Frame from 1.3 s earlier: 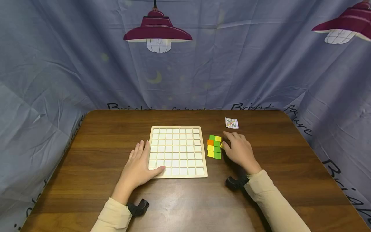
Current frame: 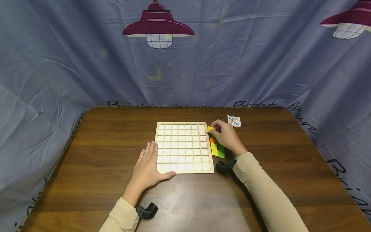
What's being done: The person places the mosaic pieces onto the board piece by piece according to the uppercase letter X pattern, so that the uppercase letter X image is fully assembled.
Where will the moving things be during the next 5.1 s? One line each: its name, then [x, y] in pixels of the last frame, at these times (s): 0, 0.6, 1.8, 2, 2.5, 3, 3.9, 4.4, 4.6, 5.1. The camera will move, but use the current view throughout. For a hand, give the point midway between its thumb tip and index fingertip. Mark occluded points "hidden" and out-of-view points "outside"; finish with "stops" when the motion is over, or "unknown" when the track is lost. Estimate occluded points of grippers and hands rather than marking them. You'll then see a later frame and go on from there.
yellow square tile: [210, 130] [196, 131] stops
yellow square tile: hidden hidden [227, 143] [229, 144] [220, 134] [193, 135] [189, 137] stops
right hand: [214, 130] [199, 131] [230, 143] [233, 145] [224, 134] [196, 135] [206, 132] [219, 140] [220, 140] [222, 138]

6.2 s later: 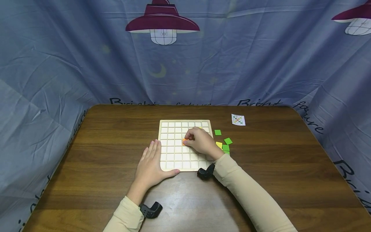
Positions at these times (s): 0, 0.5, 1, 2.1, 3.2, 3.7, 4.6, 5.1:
yellow square tile: [219, 144] [219, 145] [219, 145] [184, 144] [178, 149] stops
yellow square tile: [219, 151] [219, 151] [219, 151] [219, 151] hidden [219, 150] [187, 149] [170, 155]
right hand: [187, 142] [199, 139] [222, 144] [187, 145] [207, 147] [220, 150] [189, 150] [172, 156]

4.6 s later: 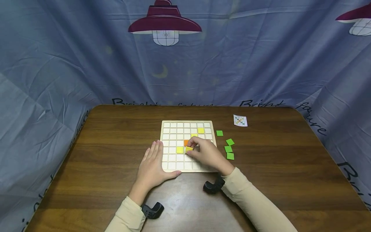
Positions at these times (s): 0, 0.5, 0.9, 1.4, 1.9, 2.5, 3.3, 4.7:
yellow square tile: [188, 150] [172, 155] stops
green square tile: [220, 133] [220, 133] [220, 133] [219, 133] [216, 126] [179, 128] [173, 130] [173, 130]
right hand: [191, 150] [174, 157] [179, 155] [221, 131] [220, 127] [183, 127] [181, 130] [236, 137]

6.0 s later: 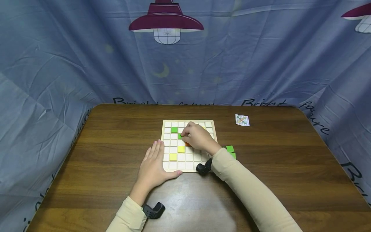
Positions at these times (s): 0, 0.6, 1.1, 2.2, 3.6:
green square tile: [230, 148] [230, 148] [231, 149] [196, 149] [197, 150]
right hand: [185, 137] [223, 140] [235, 149] [200, 151] [232, 154]

